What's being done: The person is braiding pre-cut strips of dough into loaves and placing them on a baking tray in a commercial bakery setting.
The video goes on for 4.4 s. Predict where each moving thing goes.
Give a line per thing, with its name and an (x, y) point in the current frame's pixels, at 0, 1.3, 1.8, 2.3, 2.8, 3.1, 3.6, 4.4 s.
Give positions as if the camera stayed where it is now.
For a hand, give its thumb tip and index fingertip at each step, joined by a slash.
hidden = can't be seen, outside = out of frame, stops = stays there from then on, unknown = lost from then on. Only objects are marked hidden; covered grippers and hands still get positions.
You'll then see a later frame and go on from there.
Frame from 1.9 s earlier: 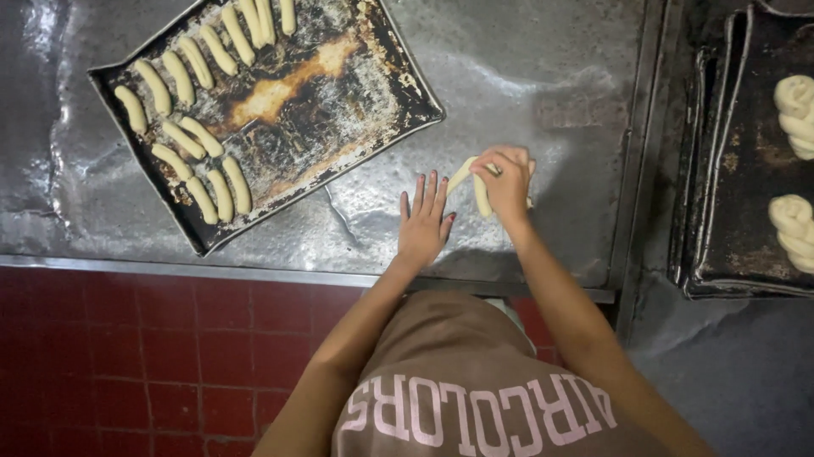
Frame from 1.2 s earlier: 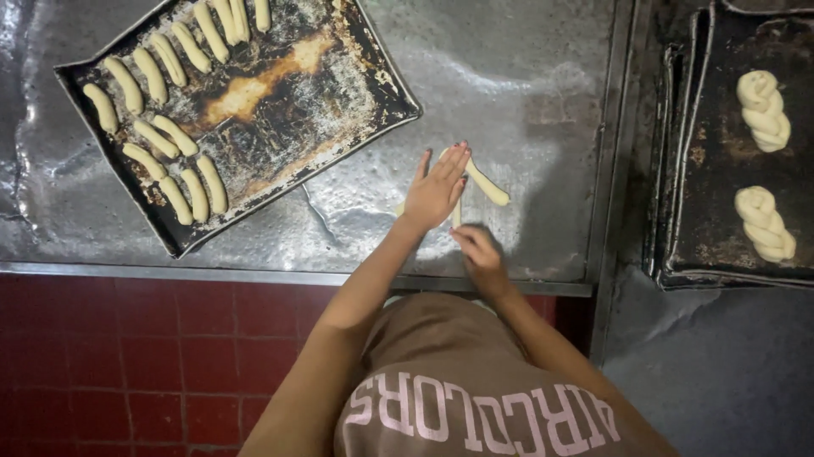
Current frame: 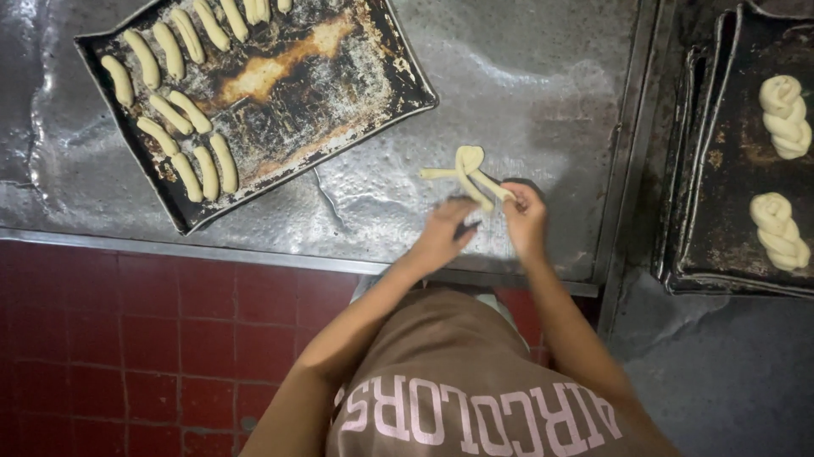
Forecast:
braided dough loaf: (468, 174) (474, 183) (484, 185) (482, 183) (363, 91) stops
braided dough loaf: (206, 173) (206, 173) (206, 173) (206, 173) (206, 173) (206, 173) (214, 172) (221, 186)
left hand: (471, 228)/(473, 205) (463, 165)/(485, 156) (457, 178)/(445, 176) (455, 177)/(453, 172) (324, 82)/(322, 77) (246, 111)/(240, 94) (196, 166)/(182, 169) (209, 195)/(195, 195)
right hand: (503, 204)/(500, 189) (489, 207)/(495, 190) (519, 198)/(521, 194) (507, 191)/(507, 184) (395, 100)/(393, 94) (369, 102)/(364, 92) (209, 156)/(209, 146) (201, 171)/(188, 145)

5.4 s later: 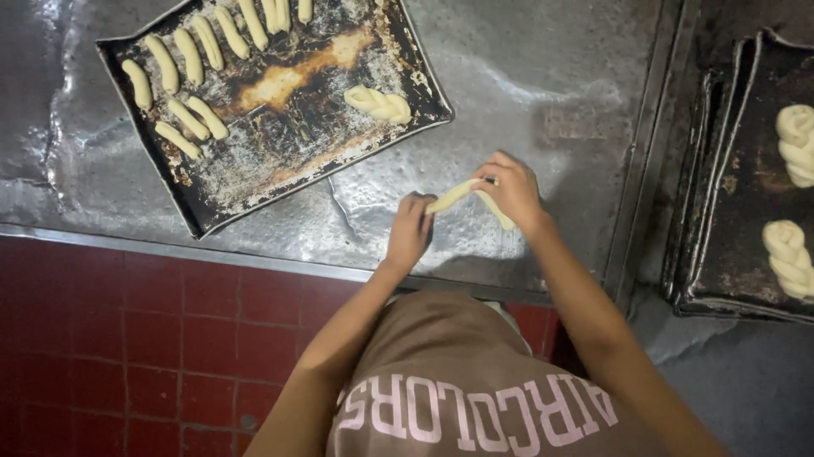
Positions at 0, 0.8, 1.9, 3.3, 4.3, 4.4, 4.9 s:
braided dough loaf: (471, 190) (468, 185) (473, 191) (466, 201) (458, 194) (421, 173) (301, 137)
left hand: (431, 212)/(432, 199) (446, 205)/(445, 172) (433, 213)/(422, 202) (459, 246)/(453, 225) (428, 187)/(419, 184) (386, 169)/(378, 168) (265, 130)/(261, 127)
right hand: (470, 185)/(474, 176) (466, 185)/(468, 186) (514, 228)/(522, 218) (458, 233)/(472, 223) (487, 206)/(491, 204) (451, 186)/(455, 182) (329, 151)/(328, 144)

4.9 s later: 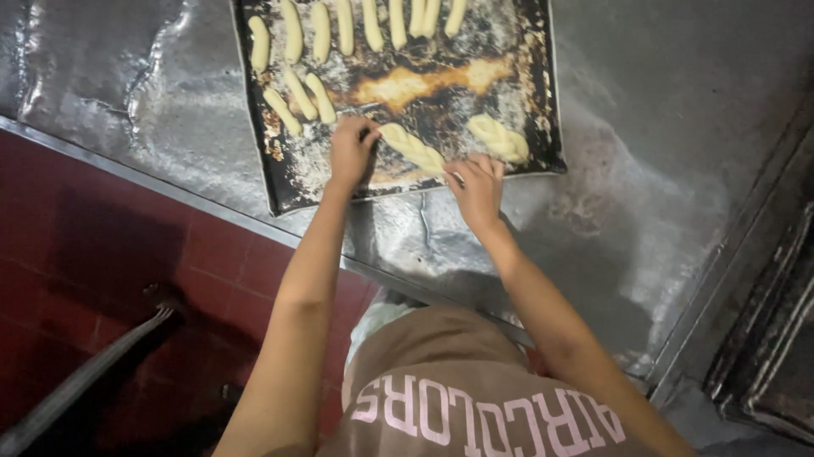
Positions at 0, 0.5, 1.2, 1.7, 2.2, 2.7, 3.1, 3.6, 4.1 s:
braided dough loaf: (299, 95) (302, 100) (286, 148) (490, 237) (561, 248) (550, 235) (565, 252) (559, 259) (552, 250)
left hand: (380, 133)/(378, 129) (299, 87)/(280, 79) (296, 168)/(287, 158) (478, 247)/(475, 223) (538, 264)/(537, 228) (513, 271)/(525, 244) (546, 265)/(550, 229) (554, 268)/(574, 242) (538, 258)/(541, 227)
right hand: (444, 174)/(446, 168) (343, 98)/(340, 89) (259, 116)/(261, 103) (495, 239)/(498, 230) (573, 253)/(576, 238) (556, 228)/(563, 222) (571, 268)/(572, 260) (535, 270)/(543, 263) (576, 283)/(586, 275)

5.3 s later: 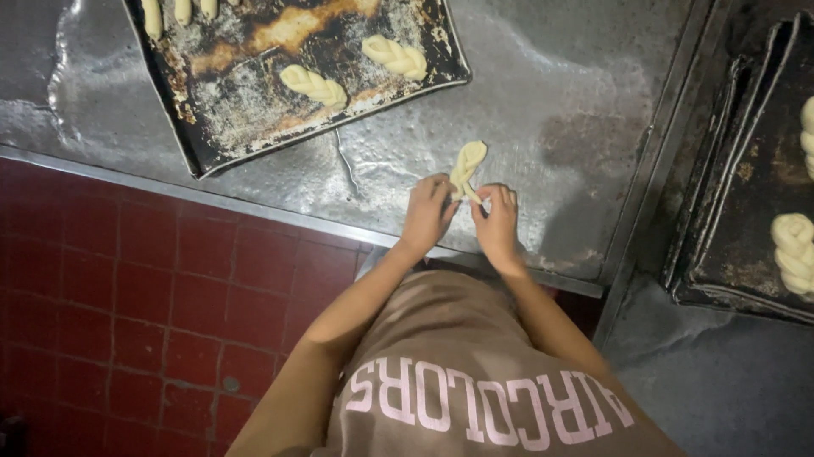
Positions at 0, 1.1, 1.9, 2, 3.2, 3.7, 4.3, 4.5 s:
braided dough loaf: (467, 171) (503, 175) (289, 124) (243, 116) (226, 115) stops
braided dough loaf: outside outside outside outside outside (429, 119) (473, 157) (471, 158)
left hand: (456, 201)/(450, 194) (482, 177)/(486, 156) (248, 114)/(246, 111) (198, 107)/(196, 102) outside (411, 128)/(405, 111) (457, 182)/(448, 147) (440, 176)/(444, 161)
right hand: (473, 205)/(479, 196) (533, 192)/(533, 180) (313, 131)/(306, 123) (260, 125)/(252, 118) outside (442, 103)/(447, 95) (479, 160)/(478, 141) (472, 153)/(477, 146)

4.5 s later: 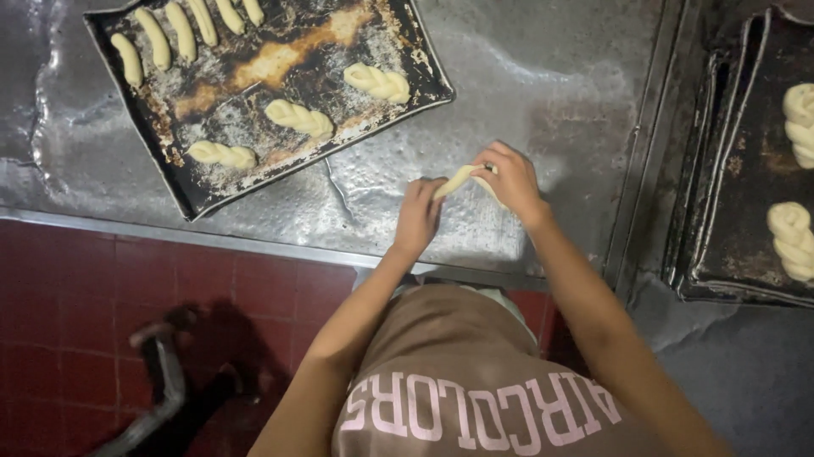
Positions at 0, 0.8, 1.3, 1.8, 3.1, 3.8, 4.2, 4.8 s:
braided dough loaf: (468, 176) (481, 171) (461, 175) (472, 185) (455, 189) (456, 195) (455, 198) (470, 200)
left hand: (440, 197)/(442, 182) (484, 185)/(480, 150) (427, 195)/(415, 159) (468, 187)/(478, 159) (440, 221)/(440, 207) (439, 222)/(437, 215) (447, 223)/(435, 220) (453, 200)/(474, 173)
right hand: (469, 171)/(473, 164) (515, 208)/(522, 201) (459, 168)/(461, 166) (463, 216)/(460, 204) (461, 234)/(459, 212) (459, 227)/(456, 215) (468, 223)/(474, 214) (486, 217)/(486, 211)

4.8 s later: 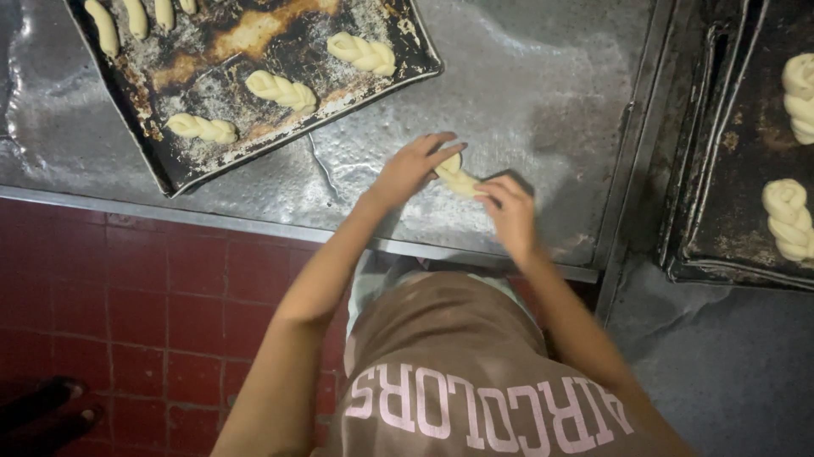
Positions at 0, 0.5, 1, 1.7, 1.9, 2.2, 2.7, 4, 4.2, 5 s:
braided dough loaf: (458, 176) (471, 175) (468, 162) outside outside outside outside stops
pale dough strips: (164, 11) (164, 11) (164, 11) (164, 11) (164, 11) (164, 11) outside (410, 119) (395, 106) (394, 117)
left hand: (442, 177)/(463, 148) (446, 175)/(449, 159) (436, 158)/(438, 138) outside outside outside (189, 3)/outside (389, 159)/(396, 137) (364, 174)/(367, 144) (385, 163)/(376, 124)
right hand: (474, 195)/(474, 188) (493, 189)/(496, 175) (493, 178)/(499, 159) outside outside outside outside (433, 131)/(438, 123) (427, 120)/(433, 115) (429, 113)/(441, 101)

